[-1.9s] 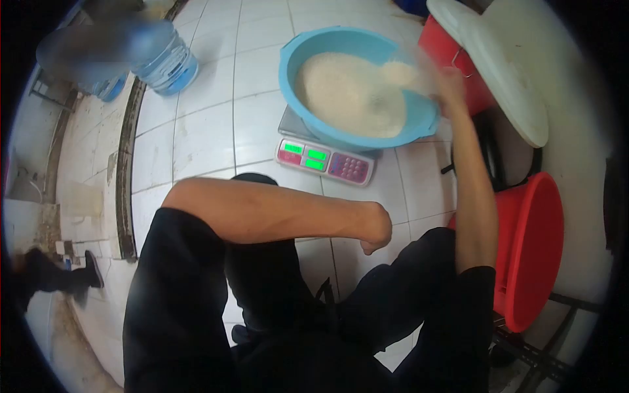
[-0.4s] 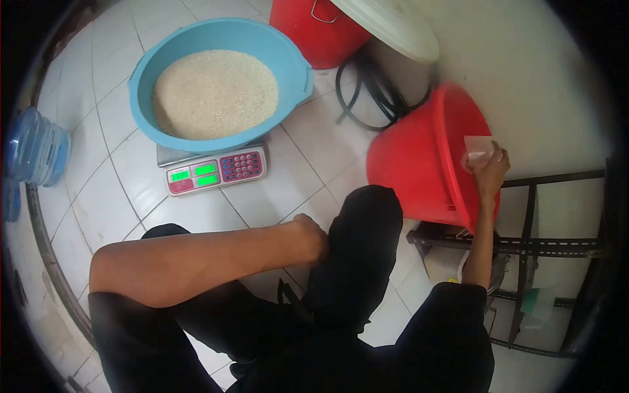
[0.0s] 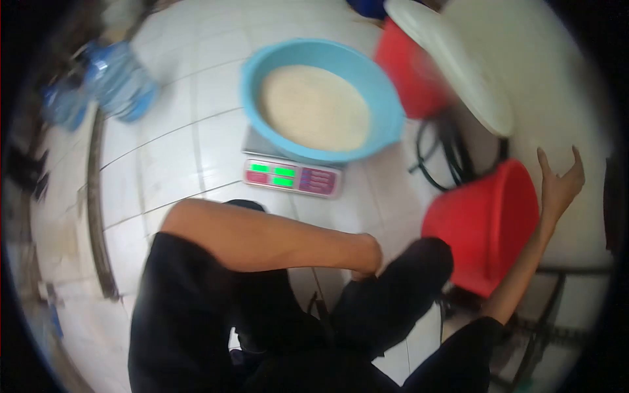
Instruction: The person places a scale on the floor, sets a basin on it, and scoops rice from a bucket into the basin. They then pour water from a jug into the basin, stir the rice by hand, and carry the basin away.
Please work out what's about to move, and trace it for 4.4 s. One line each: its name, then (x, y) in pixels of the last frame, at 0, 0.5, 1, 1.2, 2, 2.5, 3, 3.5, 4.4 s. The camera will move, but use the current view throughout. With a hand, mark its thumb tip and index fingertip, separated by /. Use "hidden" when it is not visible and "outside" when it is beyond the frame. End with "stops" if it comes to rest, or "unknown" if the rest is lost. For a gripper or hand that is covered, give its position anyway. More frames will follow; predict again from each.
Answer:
clear plastic scoop cup: (558, 157) (356, 58) (325, 106) (335, 104) (361, 81) (354, 94) (348, 90) (348, 94) (347, 74)
left hand: (354, 275)/(356, 271) (349, 265)/(356, 251) (352, 267)/(356, 262) (348, 266)/(351, 261) (348, 267)/(358, 264) (349, 268)/(351, 260) stops
right hand: (542, 148)/(571, 145) (352, 74)/(371, 43) (321, 107)/(335, 87) (336, 93)/(344, 88) (370, 72)/(387, 71) (354, 89)/(378, 70) (353, 85)/(378, 69) (350, 89)/(375, 65) (366, 71)/(382, 70)

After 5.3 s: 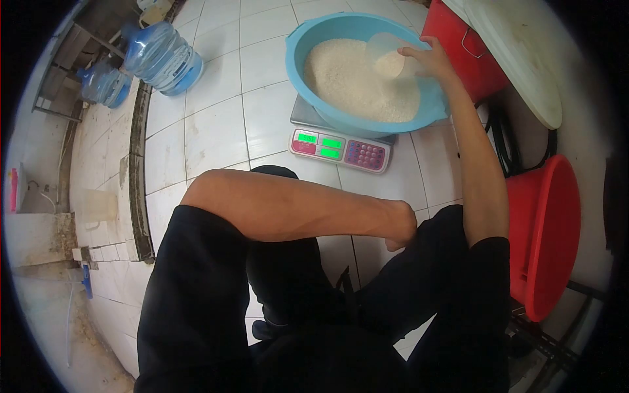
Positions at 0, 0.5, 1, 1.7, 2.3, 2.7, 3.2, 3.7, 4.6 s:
clear plastic scoop cup: (394, 58) (395, 60) (394, 62) (551, 98) hidden hidden hidden hidden hidden
white round bucket lid: (519, 59) (519, 59) (519, 59) (519, 59) (519, 59) (529, 56) (571, 177) (557, 239) (557, 212)
left hand: (387, 243)/(391, 237) (393, 240)/(394, 237) (387, 244)/(392, 238) (392, 252)/(394, 248) (392, 262)/(394, 249) (393, 258)/(396, 242) (390, 286)/(393, 269) (354, 203)/(372, 180) (306, 46)/(294, 44)
right hand: (399, 52)/(422, 39) (396, 55)/(422, 37) (397, 55)/(421, 38) (578, 98)/(561, 89) (566, 130)/(565, 127) (543, 81)/(542, 85) (582, 263)/(588, 253) (547, 308)/(544, 341) (437, 99)/(453, 99)

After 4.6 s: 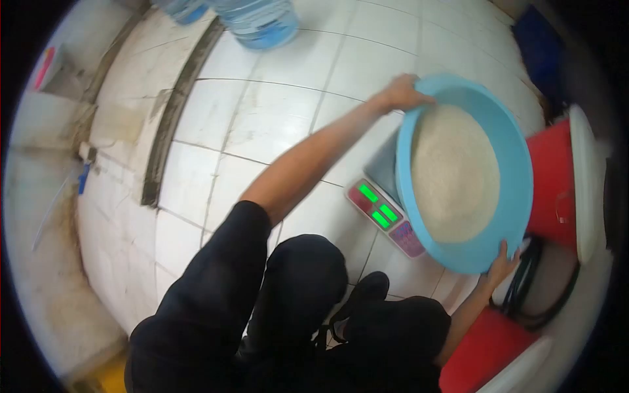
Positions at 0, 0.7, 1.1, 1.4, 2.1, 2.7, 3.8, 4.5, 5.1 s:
light blue plastic basin: (464, 174) (374, 246) (174, 243) (124, 175) (137, 86) (177, 98) (147, 83) (141, 82) (141, 82)
left hand: (433, 104)/(419, 85) (243, 195)/(254, 209) (104, 242)/(125, 253) (87, 217)/(104, 223) (101, 118)/(112, 127) (105, 123)/(118, 127) (123, 106)/(124, 115) (110, 121)/(112, 130) (102, 110)/(104, 114)
right hand: (504, 240)/(515, 243) (485, 279)/(499, 263) (277, 232)/(312, 195) (150, 110)/(168, 93) (160, 48)/(168, 45) (190, 63)/(206, 55) (167, 45)/(177, 39) (148, 68)/(160, 66) outside

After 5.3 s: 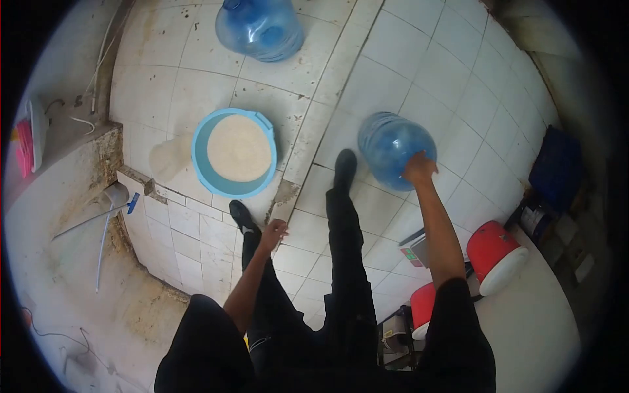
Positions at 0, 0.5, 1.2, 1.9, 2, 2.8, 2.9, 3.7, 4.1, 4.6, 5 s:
large blue water jug: (398, 150) (396, 154) (377, 143) (339, 165) (329, 162) (309, 151) stops
left hand: (284, 225)/(285, 223) (339, 228)/(342, 230) (328, 232)/(331, 230) (350, 205)/(327, 199) (337, 204)/(317, 200) (321, 221)/(320, 217) (358, 273)/(359, 261) (331, 344)/(328, 339) (325, 326)/(316, 285) (246, 322)/(243, 295) (222, 212)/(231, 212)
right hand: (408, 172)/(421, 154) (407, 173)/(409, 174) (396, 176)/(401, 173) (346, 211)/(351, 204) (337, 204)/(342, 196) (311, 179)/(305, 159) (308, 180)/(301, 162) (294, 178)/(294, 163) (292, 183)/(299, 170) (307, 174)/(316, 166) (306, 172)/(318, 164)

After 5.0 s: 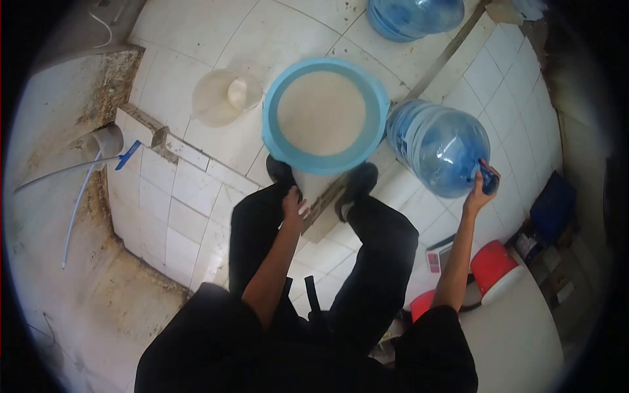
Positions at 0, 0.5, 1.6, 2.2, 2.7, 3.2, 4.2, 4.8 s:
light blue plastic basin: (324, 116) (324, 112) (311, 43) stops
large blue water jug: (440, 148) (436, 147) (443, 160) (439, 156) (433, 140) (406, 118) (390, 108) (379, 99)
left hand: (299, 187)/(303, 189) (306, 156)/(309, 150) (415, 148)/(414, 116) (411, 142)/(418, 115) (398, 118)/(413, 112) (370, 100)/(392, 95) (360, 95)/(369, 86) (335, 85)/(357, 76)
right hand: (478, 170)/(486, 165) (475, 177)/(489, 165) (482, 192)/(492, 181) (479, 178)/(487, 163) (458, 127)/(460, 120) (387, 67)/(393, 66) (332, 58)/(338, 52) (324, 57)/(332, 51)

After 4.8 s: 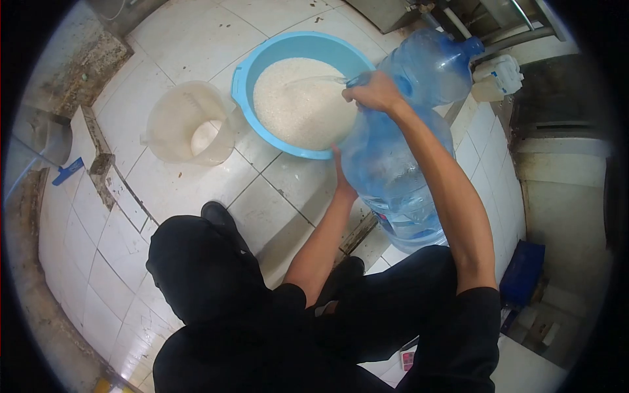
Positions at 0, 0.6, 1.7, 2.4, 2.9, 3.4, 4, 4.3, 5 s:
light blue plastic basin: (307, 95) (300, 81) (289, 72) stops
large blue water jug: (398, 167) (401, 172) (383, 163) (381, 164) (381, 163) (379, 162) stops
left hand: (340, 146)/(367, 140) (322, 123)/(341, 127) (341, 153)/(367, 151) (339, 152)/(363, 150) (339, 153)/(364, 150) (337, 152)/(363, 150) stops
right hand: (348, 97)/(355, 96) (360, 95)/(367, 95) (326, 98)/(338, 96) (323, 99)/(336, 97) (324, 98)/(338, 95) (322, 100)/(336, 98) stops

